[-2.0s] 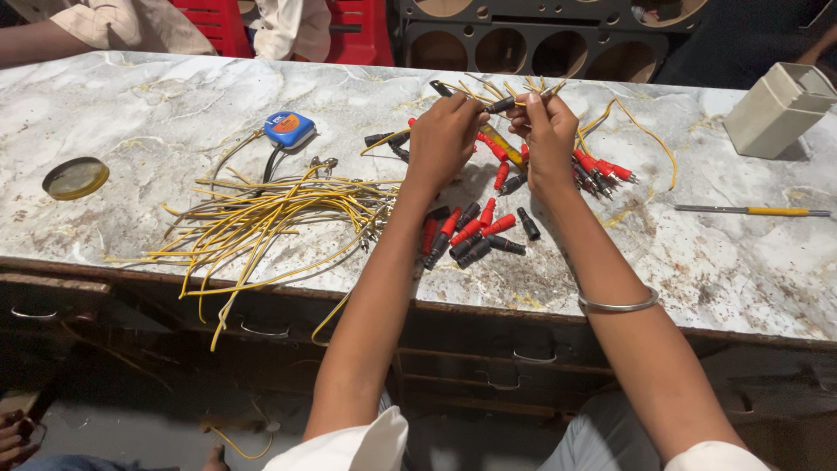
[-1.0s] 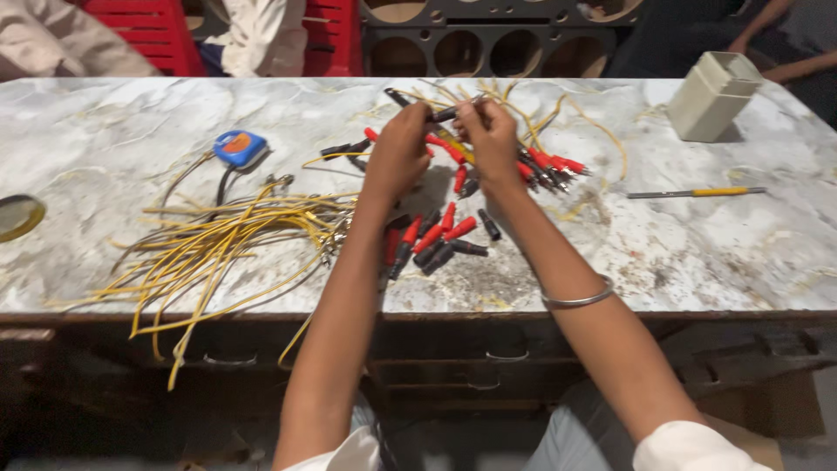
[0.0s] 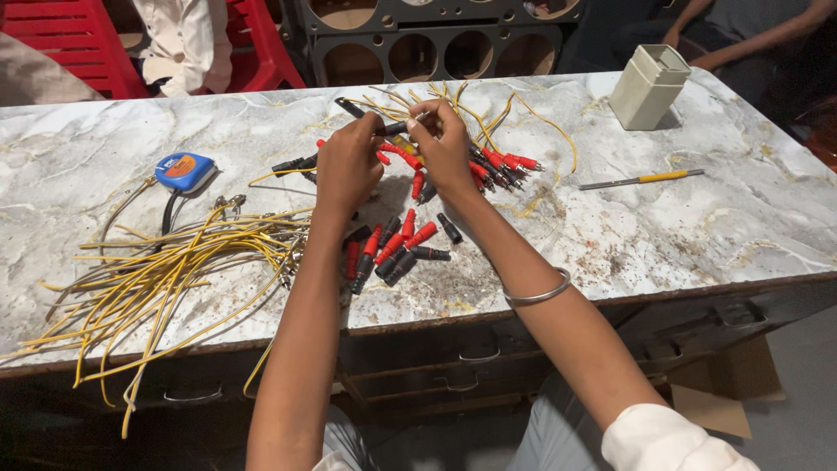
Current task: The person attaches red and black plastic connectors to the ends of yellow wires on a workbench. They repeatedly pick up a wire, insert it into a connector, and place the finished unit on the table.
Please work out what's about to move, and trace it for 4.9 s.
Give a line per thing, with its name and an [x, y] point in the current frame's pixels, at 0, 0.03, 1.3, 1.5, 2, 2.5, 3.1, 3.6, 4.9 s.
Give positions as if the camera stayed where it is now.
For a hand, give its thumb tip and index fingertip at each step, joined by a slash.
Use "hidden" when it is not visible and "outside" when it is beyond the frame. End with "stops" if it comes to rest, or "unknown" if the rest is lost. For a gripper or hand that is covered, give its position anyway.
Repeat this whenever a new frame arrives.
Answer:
left hand: [377, 141]/[376, 131] [377, 142]/[376, 132] [370, 142]/[376, 131] [373, 142]/[377, 128] [380, 136]/[380, 130] [381, 133]/[377, 132] [376, 142]/[376, 127] [380, 139]/[379, 127] [392, 129]/[387, 124]
right hand: [411, 123]/[411, 115] [410, 123]/[412, 115] [416, 123]/[412, 117] [417, 121]/[411, 115] [416, 121]/[408, 112] [414, 122]/[407, 114] [415, 118]/[409, 112] [419, 117]/[410, 111] [428, 111]/[419, 106]

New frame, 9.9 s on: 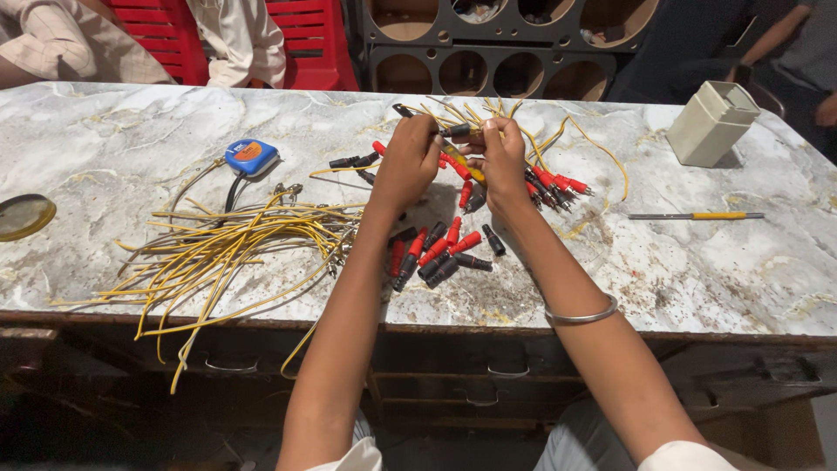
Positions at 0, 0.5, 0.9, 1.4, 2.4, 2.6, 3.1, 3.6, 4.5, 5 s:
yellow wire with metal plug: [366, 167] [363, 166] [363, 163] [363, 174] [361, 167] [363, 169] [363, 157] [368, 143] [366, 156] [365, 150]
left hand: [441, 138]/[434, 135] [442, 140]/[435, 137] [443, 137]/[439, 131] [447, 143]/[445, 134] [441, 142]/[438, 131] [445, 150]/[447, 137] [440, 145]/[441, 131] [442, 140]/[453, 121] [441, 140]/[450, 129] [444, 138]/[447, 129]
right hand: [490, 121]/[482, 126] [483, 120]/[476, 128] [494, 119]/[487, 124] [475, 134]/[466, 124] [469, 132]/[463, 132] [472, 121]/[474, 151] [466, 138]/[467, 131] [467, 136]/[469, 128] [469, 126]/[462, 142] [467, 130]/[463, 147]

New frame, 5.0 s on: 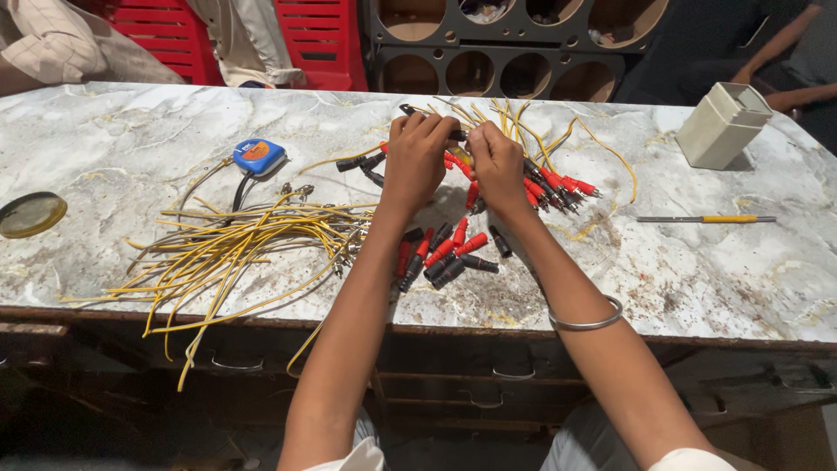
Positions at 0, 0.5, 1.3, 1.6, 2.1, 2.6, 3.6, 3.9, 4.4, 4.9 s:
yellow wire with metal plug: [371, 150] [371, 166] [371, 134] [371, 151] [372, 156] [371, 160] [376, 130] [370, 161] stops
right hand: [474, 131]/[470, 147] [475, 128]/[471, 147] [473, 136]/[468, 138] [474, 132]/[475, 145] [479, 131]/[465, 139] [474, 125]/[474, 149] [475, 130]/[478, 148] [474, 137]/[476, 132] stops

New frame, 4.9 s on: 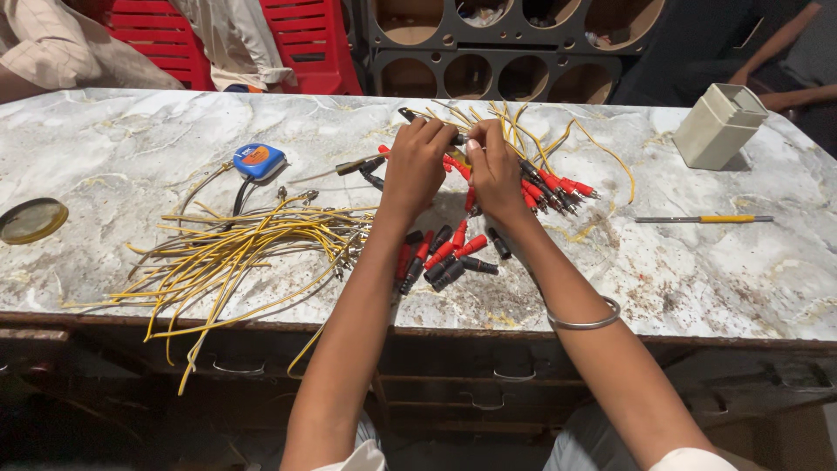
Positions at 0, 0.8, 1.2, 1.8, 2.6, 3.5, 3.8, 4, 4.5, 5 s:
black plastic connector sleeve: [459, 139] [457, 142] [453, 137] [453, 141] [451, 146] [462, 136] [466, 133] [492, 119] [564, 112] [556, 137]
yellow wire with metal plug: [371, 158] [371, 157] [372, 145] [370, 149] [372, 164] [372, 165] [374, 158] [371, 147] [510, 86] [520, 126]
left hand: [439, 150]/[453, 133] [438, 153]/[454, 137] [433, 149]/[448, 133] [432, 153]/[446, 138] [433, 156]/[449, 138] [442, 148]/[456, 121] [436, 148]/[463, 94] [426, 144]/[449, 88] [384, 135]/[391, 76] [383, 120]/[365, 83]
right hand: [475, 140]/[474, 139] [471, 140]/[466, 146] [466, 143]/[466, 136] [465, 142]/[464, 145] [465, 144]/[461, 159] [462, 151]/[465, 124] [467, 144]/[467, 132] [511, 129]/[505, 107] [558, 123]/[573, 104] [530, 147]/[555, 133]

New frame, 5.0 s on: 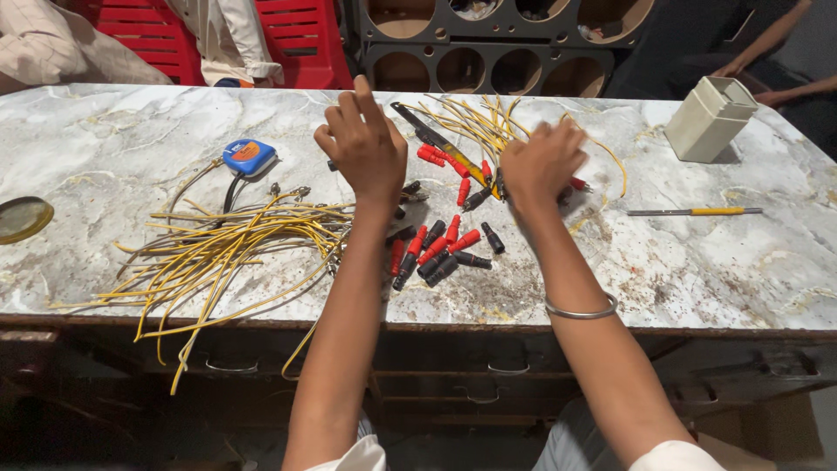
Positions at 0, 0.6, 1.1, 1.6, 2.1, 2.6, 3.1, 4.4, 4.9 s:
black plastic connector sleeve: [549, 132] [541, 161] stops
red plastic connector sleeve: [487, 169] [457, 156] [459, 132] [447, 141] hidden hidden hidden [423, 134] [422, 134]
yellow wire with metal plug: hidden hidden [359, 208] [365, 195] [367, 187] [487, 127] [461, 130] [488, 123] [489, 123]
left hand: [375, 114]/[356, 77] [416, 201]/[411, 189] [439, 126]/[430, 125] [444, 118]/[450, 120] [451, 133]/[449, 133] [446, 137]/[438, 143] [448, 135]/[444, 140] [418, 147]/[427, 109] [416, 146]/[425, 104]
right hand: [523, 141]/[547, 127] [465, 165]/[464, 147] [454, 147]/[463, 132] [454, 145]/[458, 117] [455, 142]/[455, 130] [519, 120]/[537, 109] [477, 132]/[473, 116] [494, 117]/[493, 120] [493, 119]/[493, 120]

